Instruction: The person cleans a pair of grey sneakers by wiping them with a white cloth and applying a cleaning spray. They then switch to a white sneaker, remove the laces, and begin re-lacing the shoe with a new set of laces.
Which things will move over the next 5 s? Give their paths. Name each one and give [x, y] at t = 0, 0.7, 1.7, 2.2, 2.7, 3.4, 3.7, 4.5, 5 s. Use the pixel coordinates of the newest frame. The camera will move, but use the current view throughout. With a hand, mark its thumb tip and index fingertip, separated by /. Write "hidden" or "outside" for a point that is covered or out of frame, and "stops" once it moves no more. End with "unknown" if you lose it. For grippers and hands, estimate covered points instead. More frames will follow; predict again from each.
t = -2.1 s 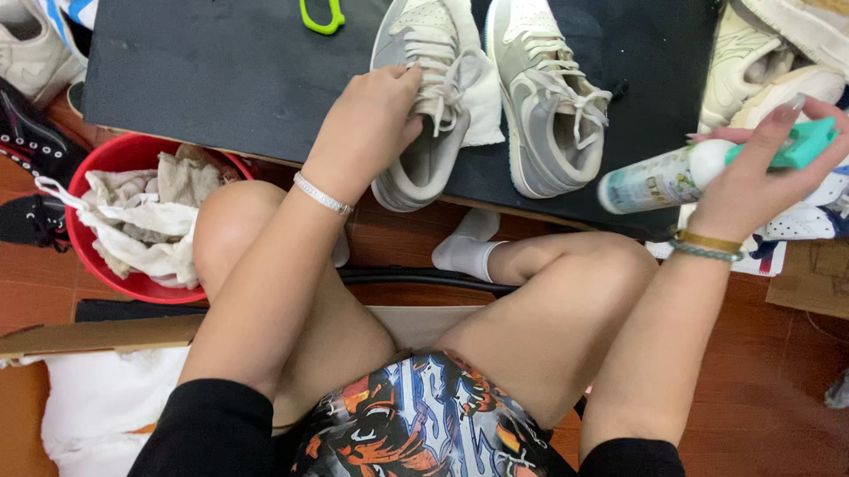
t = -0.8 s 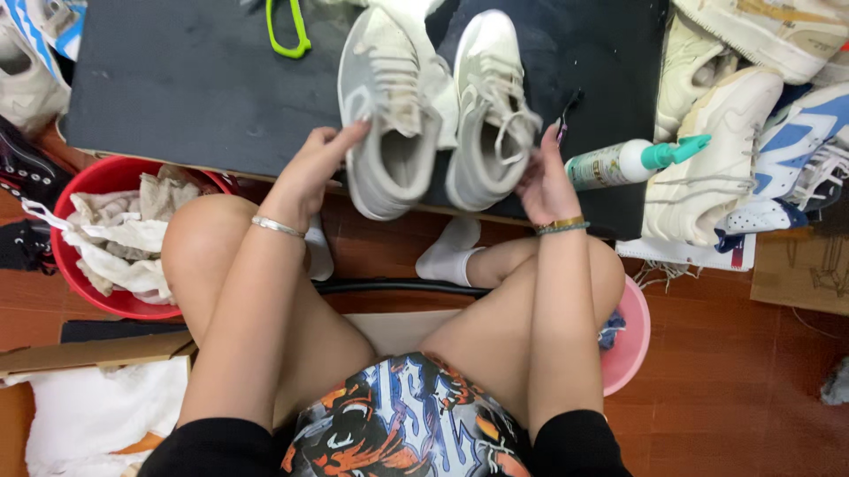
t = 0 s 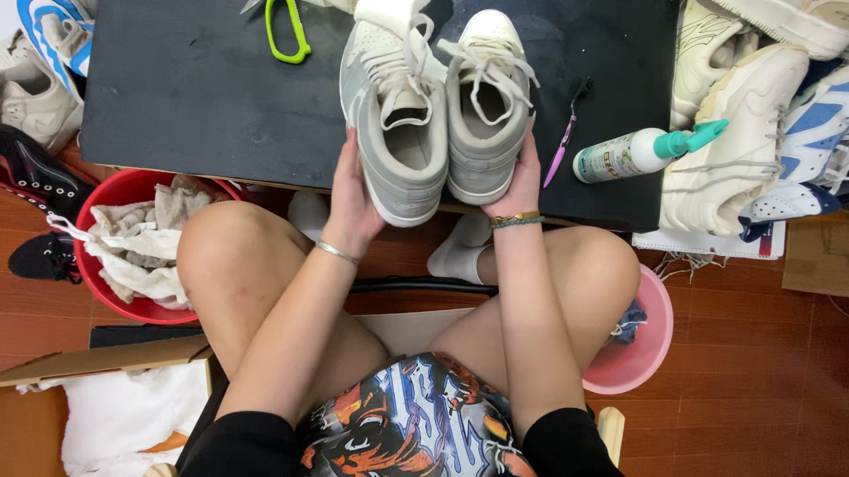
grey Nike sneaker (left foot): [395, 113] [360, 109] [420, 74] [420, 81] [409, 102] [331, 125] [316, 100] [105, 110] [117, 89]
grey Nike sneaker (right foot): [488, 106] [588, 127] [584, 105] [525, 106] [498, 105] [477, 144] [462, 141] [213, 107] [203, 89]
left hand: [350, 127]/[389, 114] [356, 141]/[321, 117] [437, 71]/[411, 25] [424, 86]/[398, 24] [405, 136]/[379, 73] [250, 154]/[240, 131] [324, 181]/[223, 97] [159, 172]/[38, 168] [186, 183]/[72, 150]
right hand: [525, 122]/[493, 108] [588, 178]/[618, 157] [553, 94]/[623, 76] [521, 105]/[583, 83] [478, 144]/[527, 114] [520, 166]/[442, 160] [514, 169]/[440, 154] [289, 127]/[240, 121] [272, 120]/[280, 137]

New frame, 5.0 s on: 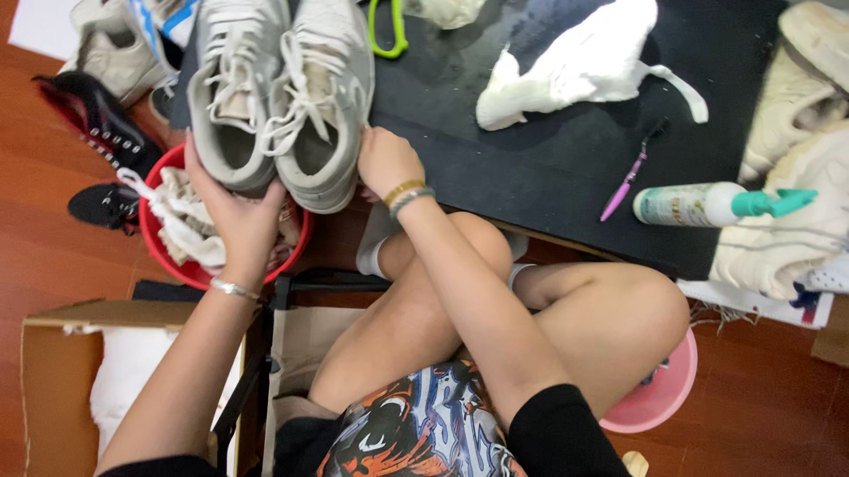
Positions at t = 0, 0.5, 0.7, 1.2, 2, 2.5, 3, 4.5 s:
grey Nike sneaker (left foot): [239, 82] [180, 73] stops
grey Nike sneaker (right foot): [322, 95] [352, 111] stops
white cloth: [577, 69] [590, 74] [522, 124] [570, 17] [628, 21] stops
left hand: [280, 177]/[191, 136] [314, 195]/[280, 151] [463, 217]/[440, 121] [534, 90]/[532, 17] [540, 114]/[545, 107] [538, 121]/[559, 96] [531, 113]/[553, 95] [558, 112]/[579, 94]
right hand: [365, 125]/[366, 141] [541, 110]/[563, 100] [537, 129]/[554, 114] [763, 284]/[781, 273] [750, 269]/[772, 291] [813, 305]/[842, 308] [818, 318]/outside outside

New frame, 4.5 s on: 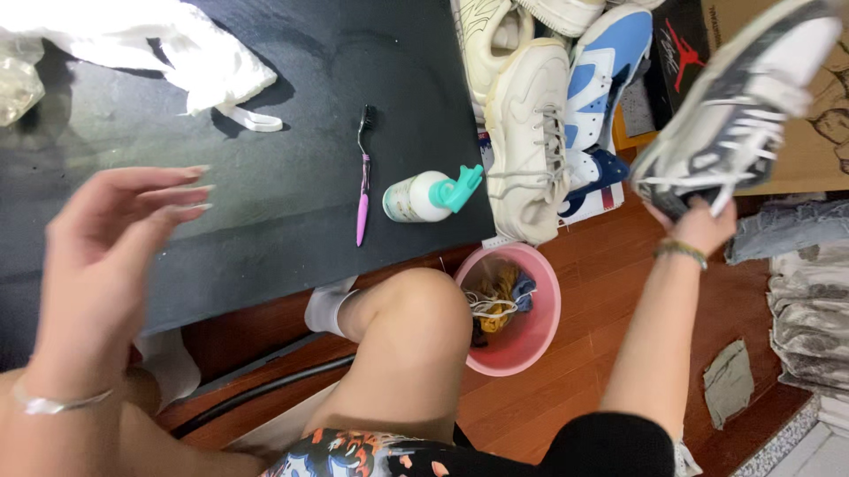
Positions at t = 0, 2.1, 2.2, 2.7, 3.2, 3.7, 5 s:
grey and white Vuitton sneaker (right foot): [736, 113] [179, 245] [178, 267] [189, 285] outside outside [193, 232]
grey and white Vuitton sneaker (left foot): hidden [679, 79] [711, 97] [736, 227] [101, 270] [93, 271] [90, 278]
left hand: [175, 212]/[186, 179] [216, 332]/[201, 317] [215, 331]/[199, 314] [242, 313]/[217, 265] [22, 439]/outside [133, 313]/[111, 269] [291, 286]/[291, 201]
right hand: [697, 199]/[717, 176] [693, 132]/[695, 127] [712, 163]/[708, 161] [728, 359]/[718, 302] [268, 387]/[243, 349] [233, 369]/[254, 318] [325, 222]/[324, 182]

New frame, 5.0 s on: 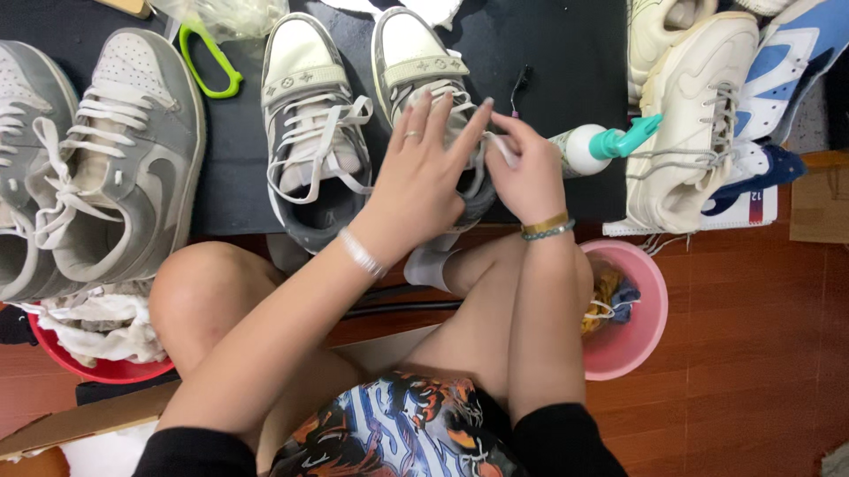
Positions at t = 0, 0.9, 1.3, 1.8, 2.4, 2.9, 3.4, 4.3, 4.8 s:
white cloth: [418, 7] [418, 7] [418, 7] [418, 7] [418, 7] [418, 7] [418, 7] outside [308, 81]
grey and white Vuitton sneaker (right foot): [427, 93] [430, 107] [432, 113] [436, 115] [411, 124] [482, 87] outside [425, 29] [425, 29]
grey and white Vuitton sneaker (left foot): [314, 130] [314, 130] [314, 130] [314, 130] [308, 134] [283, 142] [262, 127] [317, 146] [302, 182]
left hand: [449, 186]/[486, 99] [458, 143]/[480, 93] [459, 125]/[464, 91] [439, 131]/[484, 60] [363, 228]/[339, 222] [311, 234]/[287, 225] [284, 245]/[269, 230] [289, 169]/[266, 196] [267, 169]/[276, 209]
right hand: [480, 145]/[489, 109] [473, 168]/[502, 95] [473, 160]/[498, 96] [469, 158]/[494, 99] [412, 198]/[446, 158] [469, 135]/[517, 130] outside outside [304, 79]/[316, 39]

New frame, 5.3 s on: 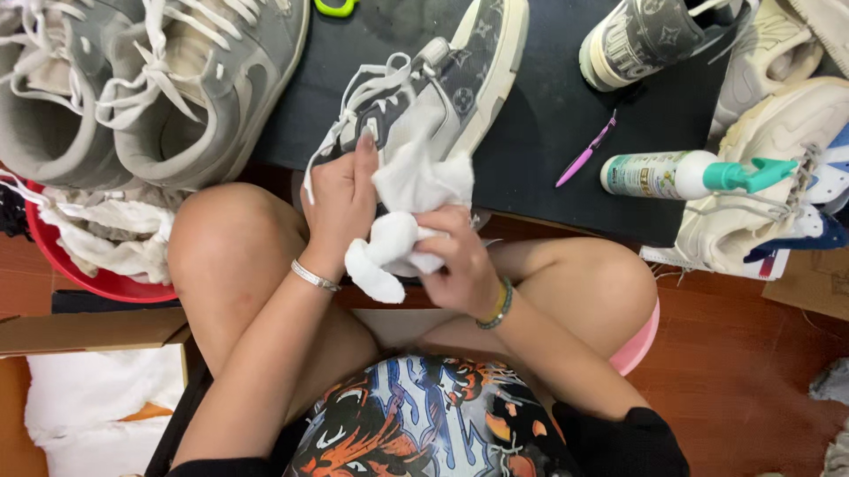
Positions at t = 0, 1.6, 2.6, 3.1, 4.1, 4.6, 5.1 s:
white cloth: [409, 212] hidden [447, 216] [442, 205] [565, 137] [536, 142] [508, 92]
grey and white Vuitton sneaker (left foot): [438, 106] [400, 131] [413, 116] [399, 129] [399, 140] [399, 141] [400, 133]
left hand: [367, 141]/[367, 187] [361, 77]/[350, 127] [353, 77]/[352, 124] [344, 71]/[338, 118] [346, 76]/[313, 126] [348, 75]/[322, 126] [356, 75]/[333, 124]

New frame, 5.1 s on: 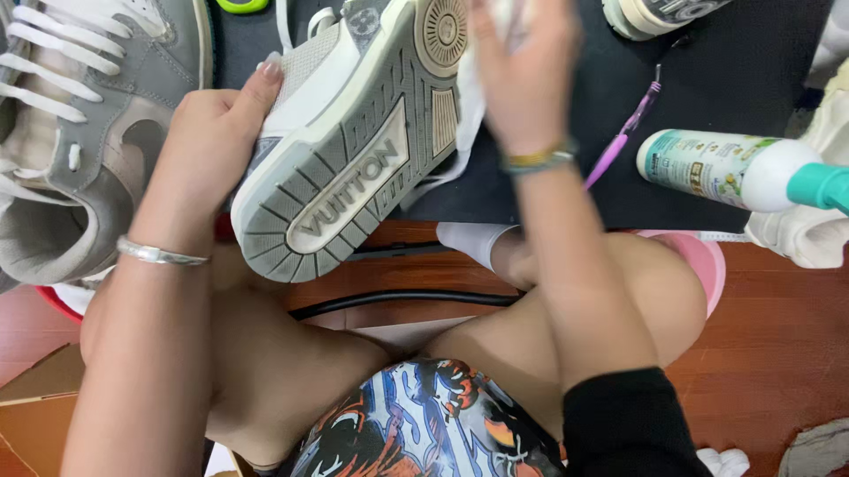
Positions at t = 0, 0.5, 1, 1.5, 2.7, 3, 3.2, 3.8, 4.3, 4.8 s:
white cloth: [480, 73] [371, 181] [584, 289] [530, 163] [473, 131] [379, 266] [586, 101] [570, 198] [565, 279] [691, 298]
grey and white Vuitton sneaker (right foot): [663, 16] [663, 16] [663, 16] [663, 16] [663, 16] [663, 16] [663, 16] [663, 16] outside [537, 55]
grey and white Vuitton sneaker (left foot): [358, 133] [390, 105] [411, 71] [414, 141] [457, 177] [491, 139] [454, 162] outside [368, 7] [368, 7]
left hand: [271, 73]/[268, 135] [278, 55]/[277, 120] [383, 160]/[324, 178] [420, 265]/[412, 250] [453, 255]/[451, 251] [456, 262]/[450, 258] [451, 275]/[446, 271] [428, 52]/[408, 72] outside [471, 130]/[448, 95]
right hand: [500, 6]/outside [374, 247]/[338, 229] [623, 286]/[640, 255] [585, 133]/[670, 68] [489, 187]/[465, 158] [377, 308]/[353, 288] [561, 119]/[558, 91] [603, 139]/[597, 124] [541, 208]/[539, 183] [765, 261]/[762, 245]

